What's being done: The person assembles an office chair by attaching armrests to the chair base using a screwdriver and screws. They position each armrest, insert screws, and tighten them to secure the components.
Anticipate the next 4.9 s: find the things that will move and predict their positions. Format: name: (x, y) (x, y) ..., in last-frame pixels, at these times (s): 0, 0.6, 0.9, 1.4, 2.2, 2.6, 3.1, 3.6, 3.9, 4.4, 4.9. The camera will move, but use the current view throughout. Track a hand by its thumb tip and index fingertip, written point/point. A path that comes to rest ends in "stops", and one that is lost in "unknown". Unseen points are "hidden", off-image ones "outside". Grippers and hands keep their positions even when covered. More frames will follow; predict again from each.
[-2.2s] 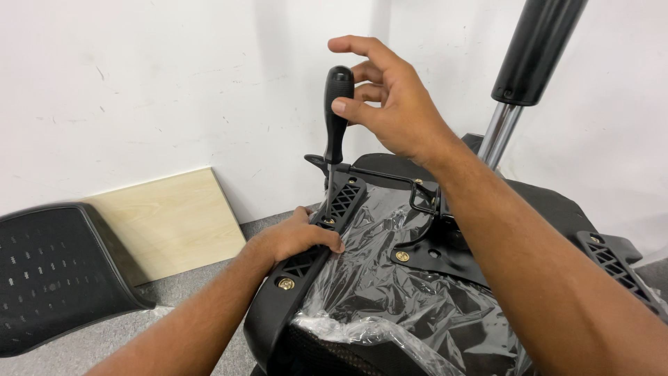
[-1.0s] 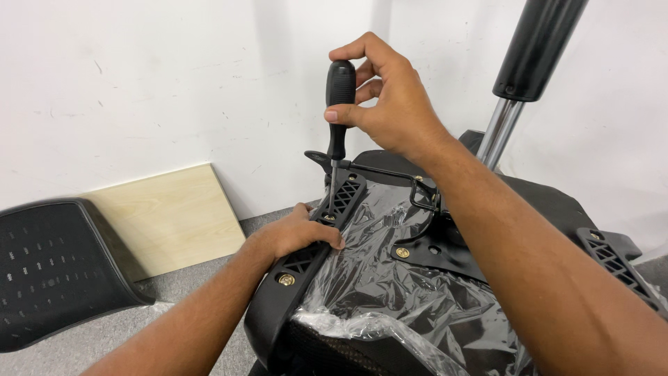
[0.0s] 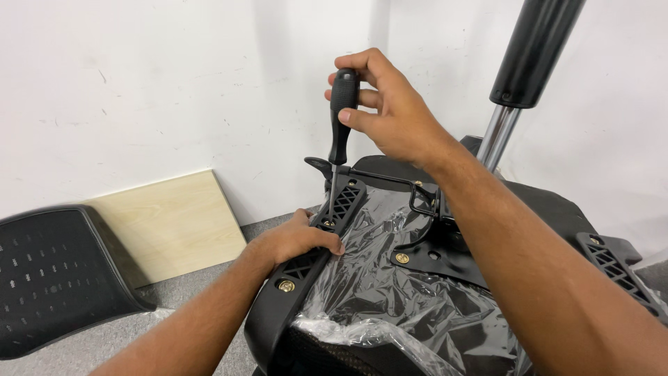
black-handled screwdriver: (339, 138) (339, 137) (340, 138) (342, 136) (340, 138) (339, 139) (339, 139) (341, 139) (339, 138) (334, 140) (353, 144)
left hand: (339, 248)/(312, 228) (339, 247)/(310, 227) (338, 247)/(310, 226) (338, 247)/(310, 226) (338, 252)/(327, 221) (339, 251)/(323, 223) (338, 253)/(325, 223) stops
right hand: (336, 112)/(332, 62) (335, 111)/(333, 65) (334, 113)/(338, 72) (349, 114)/(338, 64) (342, 109)/(333, 67) (341, 110)/(336, 70) (340, 112)/(334, 68) (332, 108)/(349, 71) (331, 110)/(330, 66) (331, 113)/(325, 70) (347, 114)/(361, 77)

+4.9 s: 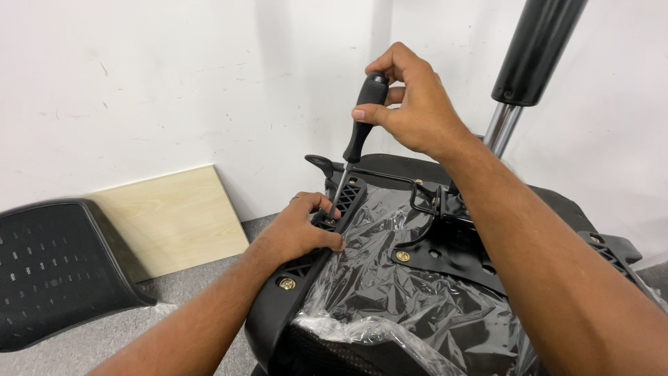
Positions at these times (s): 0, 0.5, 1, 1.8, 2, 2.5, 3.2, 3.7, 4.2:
black-handled screwdriver: (357, 141) (344, 136) (347, 137) (355, 138) (353, 138) (343, 142) (357, 146) (343, 142) (341, 139)
right hand: (351, 110)/(366, 73) (341, 104)/(330, 56) (333, 101)/(344, 77) (356, 97)/(351, 58) (369, 104)/(352, 68) (355, 114)/(325, 73) (366, 120)/(353, 95) (335, 100)/(329, 57) (327, 99)/(339, 96)

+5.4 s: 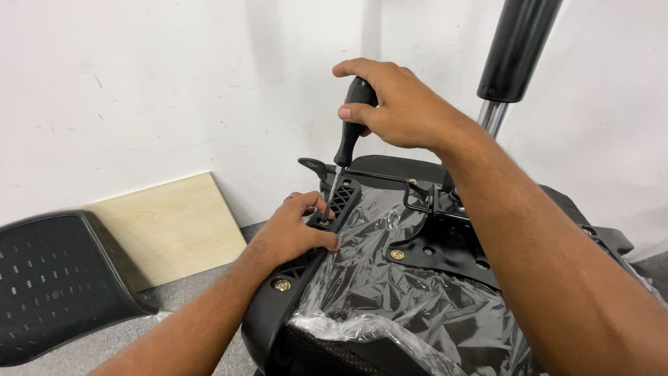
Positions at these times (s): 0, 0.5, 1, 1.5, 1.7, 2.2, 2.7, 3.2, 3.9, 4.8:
black-handled screwdriver: (348, 144) (348, 146) (336, 144) (337, 144) (339, 142) (328, 140) (322, 142) (328, 139) (329, 140) (334, 138)
right hand: (344, 112)/(340, 75) (347, 118)/(328, 91) (321, 107)/(333, 93) (333, 114)/(318, 92) (336, 107)/(325, 82) (303, 110)/(316, 90) (321, 125)/(301, 67) (315, 114)/(330, 92) (311, 104)/(322, 80) (332, 109)/(318, 72)

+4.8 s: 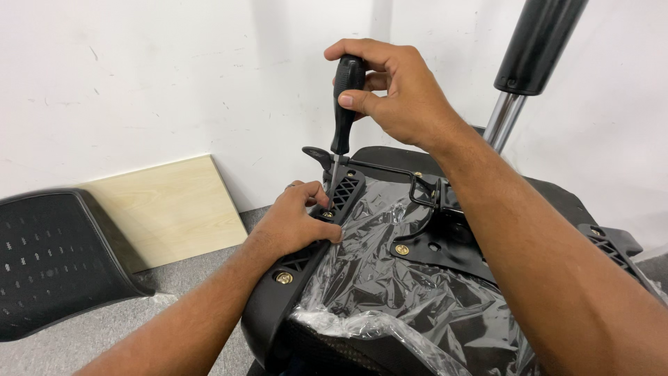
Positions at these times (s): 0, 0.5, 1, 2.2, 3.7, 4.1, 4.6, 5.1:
black-handled screwdriver: (342, 128) (340, 129) (343, 129) (330, 128) (331, 127) (329, 127) (331, 128) (334, 129)
right hand: (342, 98)/(329, 58) (340, 100)/(328, 64) (342, 99)/(338, 67) (317, 92)/(314, 43) (308, 95)/(331, 63) (319, 97)/(313, 54) (330, 97)/(313, 53) (329, 100)/(317, 61)

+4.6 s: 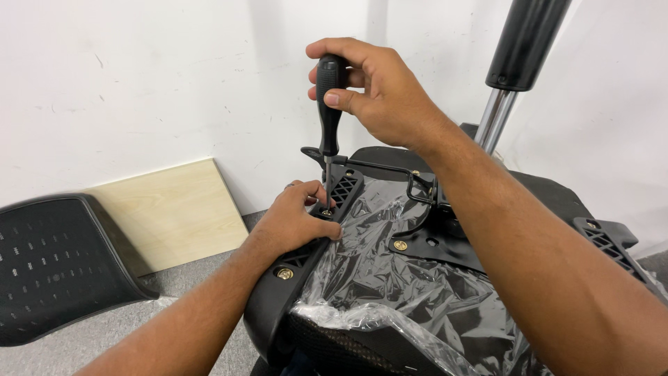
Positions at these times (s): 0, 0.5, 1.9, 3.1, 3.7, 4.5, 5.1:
black-handled screwdriver: (330, 128) (332, 129) (329, 131) (603, 117) outside outside outside
plastic-wrapped chair seat with armrests and gas lift: (436, 272) (436, 272) (436, 272) (436, 272) (436, 272) (444, 281) (437, 302)
left hand: (337, 236)/(327, 211) (337, 237)/(325, 211) (337, 236)/(323, 212) (334, 237)/(323, 210) (334, 231)/(309, 189) (334, 223)/(313, 181) (319, 253)/(300, 203)
right hand: (328, 98)/(311, 55) (327, 101)/(315, 63) (324, 98)/(317, 59) outside outside (664, 333)/outside (637, 313)/(626, 292)

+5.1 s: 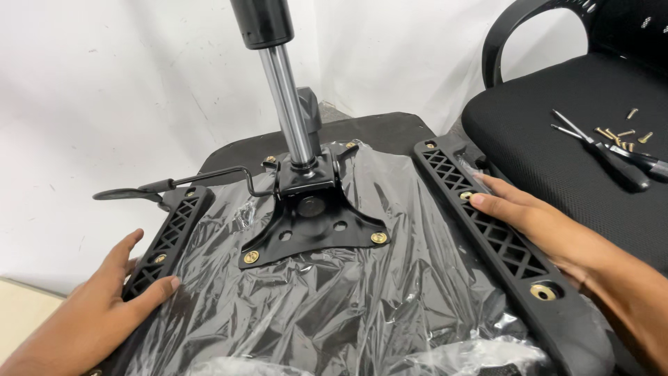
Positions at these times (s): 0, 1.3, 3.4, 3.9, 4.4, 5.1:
black-handled screwdriver: (605, 157) (605, 157) (605, 157) hidden hidden (616, 171)
plastic-wrapped chair seat with armrests and gas lift: (318, 274) (318, 261) (313, 266) stops
brass screw: hidden hidden hidden (489, 173) (466, 181) hidden
left hand: (175, 285)/(131, 238) (464, 192)/(467, 180) (465, 194)/(467, 180) (471, 206)/(476, 166) (461, 189)/(464, 165) (460, 186)/(464, 174)

